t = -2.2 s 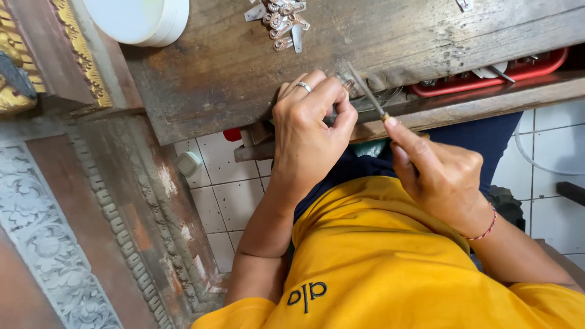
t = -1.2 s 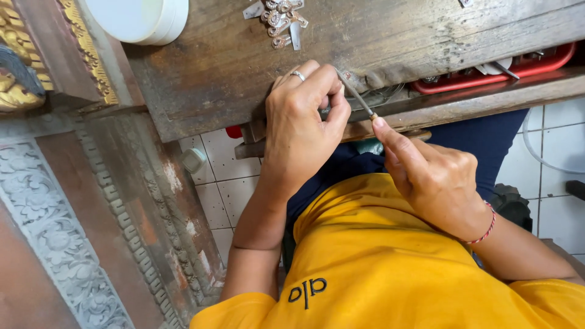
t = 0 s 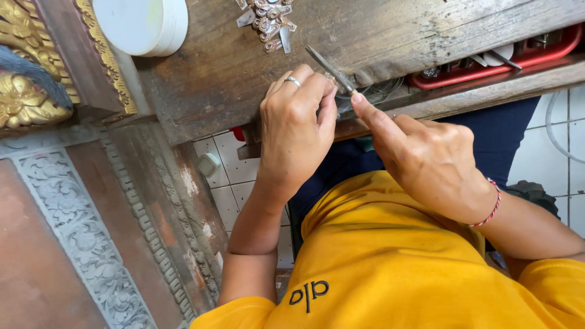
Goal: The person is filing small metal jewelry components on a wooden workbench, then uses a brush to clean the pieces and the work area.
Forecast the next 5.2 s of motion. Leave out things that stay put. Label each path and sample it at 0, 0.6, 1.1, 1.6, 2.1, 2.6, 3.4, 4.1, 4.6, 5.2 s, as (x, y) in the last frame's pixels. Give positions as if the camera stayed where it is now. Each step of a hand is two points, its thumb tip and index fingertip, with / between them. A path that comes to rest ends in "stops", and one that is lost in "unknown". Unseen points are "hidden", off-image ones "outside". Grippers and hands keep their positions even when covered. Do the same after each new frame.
needle file with wooden handle: (351, 90) (359, 85) (361, 106) (371, 118) (366, 110) (362, 85) (362, 100) (359, 100) (352, 91) (360, 100)
left hand: (327, 89)/(325, 98) (324, 92)/(326, 99) (323, 93)/(323, 103) (325, 86)/(325, 99) (325, 91)/(327, 98) (324, 91)/(326, 100) (319, 91)/(319, 106) stops
right hand: (385, 122)/(356, 99) (391, 118)/(366, 94) (386, 140)/(367, 115) (397, 149)/(378, 126) (391, 141)/(375, 119) (390, 121)/(369, 95) (389, 127)/(368, 111) (385, 127)/(364, 110) (378, 122)/(360, 101) (388, 128)/(366, 109)

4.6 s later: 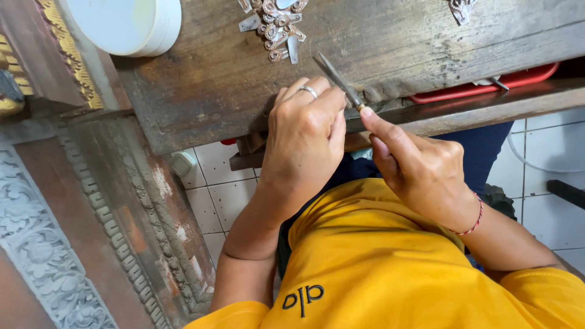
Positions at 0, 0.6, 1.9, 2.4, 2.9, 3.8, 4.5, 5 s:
needle file with wooden handle: (357, 104) (364, 114) (376, 133) (376, 133) (375, 133) (376, 130) (364, 117) (408, 84)
left hand: (331, 106)/(328, 123) (332, 107)/(330, 122) (331, 107)/(331, 120) (331, 108)/(330, 120) (332, 109)/(332, 122) (335, 110)/(337, 119) (336, 113)/(336, 121) (337, 94)/(336, 97)
right hand: (381, 137)/(366, 115) (391, 143)/(371, 124) (401, 166)/(383, 143) (402, 165)/(383, 143) (399, 166)/(382, 144) (398, 159)/(384, 139) (387, 154)/(370, 129) (426, 124)/(419, 96)

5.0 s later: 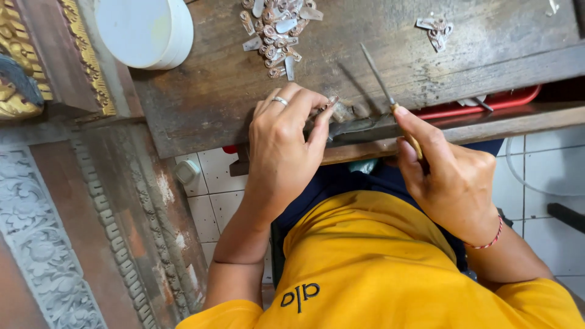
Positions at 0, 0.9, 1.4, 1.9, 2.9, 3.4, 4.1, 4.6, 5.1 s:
needle file with wooden handle: (392, 102) (508, 3) outside (421, 103) (366, 118) (356, 124) (346, 119) (354, 130) (369, 128)
small metal jewelry piece: (331, 102) (288, 52) hidden hidden hidden hidden hidden hidden hidden
small metal jewelry piece: hidden hidden (438, 23) (382, 149) (333, 114) (329, 116) (328, 114) (327, 111) (330, 116)
left hand: (326, 108)/(324, 110) (286, 45)/(275, 62) (327, 135)/(315, 141) (377, 155)/(379, 146) (331, 120)/(326, 112) (327, 117)/(326, 119) (316, 123)/(313, 136) stops
right hand: (409, 140)/(402, 113) (475, 53)/(504, 23) (449, 15)/(453, 23) (389, 146)/(383, 137) (379, 150)/(375, 117) (368, 152)/(356, 131) (364, 148)/(352, 129) (370, 157)/(358, 141) (383, 160)/(378, 137)

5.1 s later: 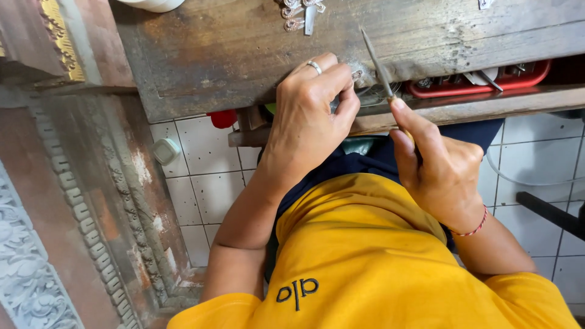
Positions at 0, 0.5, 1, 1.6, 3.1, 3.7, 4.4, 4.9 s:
needle file with wooden handle: (390, 95) (376, 108) (369, 98) (376, 107) (367, 90) (378, 117) (372, 102) (387, 118)
right hand: (402, 131)/(400, 105) (388, 135)/(381, 119) (384, 127)/(374, 108) (391, 132)/(381, 116) (382, 121)/(372, 100) (392, 144)/(385, 126) (384, 134)/(376, 114) (400, 149)/(396, 128)

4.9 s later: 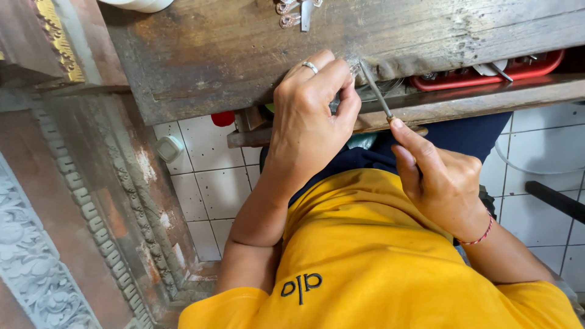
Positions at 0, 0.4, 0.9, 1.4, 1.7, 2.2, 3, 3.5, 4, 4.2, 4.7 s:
needle file with wooden handle: (388, 115) (374, 104) (377, 109) (378, 116) (385, 86) (368, 81) outside (404, 106) (530, 53) (479, 87) (420, 103)
small metal jewelry piece: hidden hidden hidden hidden hidden hidden hidden hidden (369, 111) (332, 105) (323, 109)
left hand: (340, 80)/(335, 101) (340, 82)/(338, 99) (341, 81)/(337, 97) (338, 81)/(335, 99) (341, 79)/(333, 98) (342, 80)/(338, 98) (286, 65)/(264, 109) (388, 125)/(396, 114) (355, 116)/(362, 105) (319, 109)/(325, 104) (308, 111)/(311, 110)
right hand: (402, 147)/(397, 126) (391, 133)/(380, 114) (394, 137)/(383, 119) (394, 147)/(385, 127) (397, 122)/(393, 97) (384, 115)/(375, 91) outside (395, 122)/(385, 115) (455, 96)/(456, 74) (454, 109)/(442, 108) (431, 117)/(453, 140)

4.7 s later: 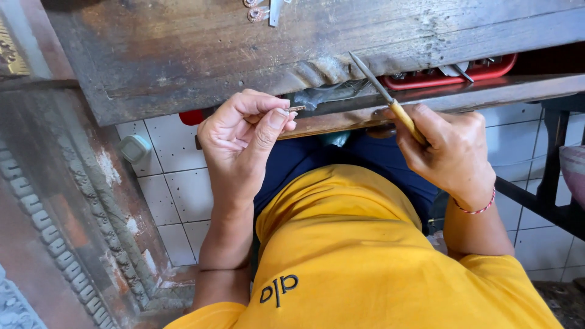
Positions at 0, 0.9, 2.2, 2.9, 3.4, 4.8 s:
needle file with wooden handle: (391, 102) (379, 86) (360, 102) (356, 106) (356, 109) (357, 74)
small metal jewelry piece: (296, 109) (352, 122) (326, 72) (326, 69) (329, 67) (334, 69)
left hand: (281, 111)/(284, 109) (340, 122)/(334, 121) (318, 73)/(319, 85) (313, 78)/(310, 101) (310, 80)/(307, 100) (323, 78)/(327, 91)
right hand: (402, 116)/(423, 138) (362, 126)/(358, 118) (375, 130)/(368, 112) (371, 130)/(362, 115) (372, 134)/(363, 119) (370, 117)/(367, 86)

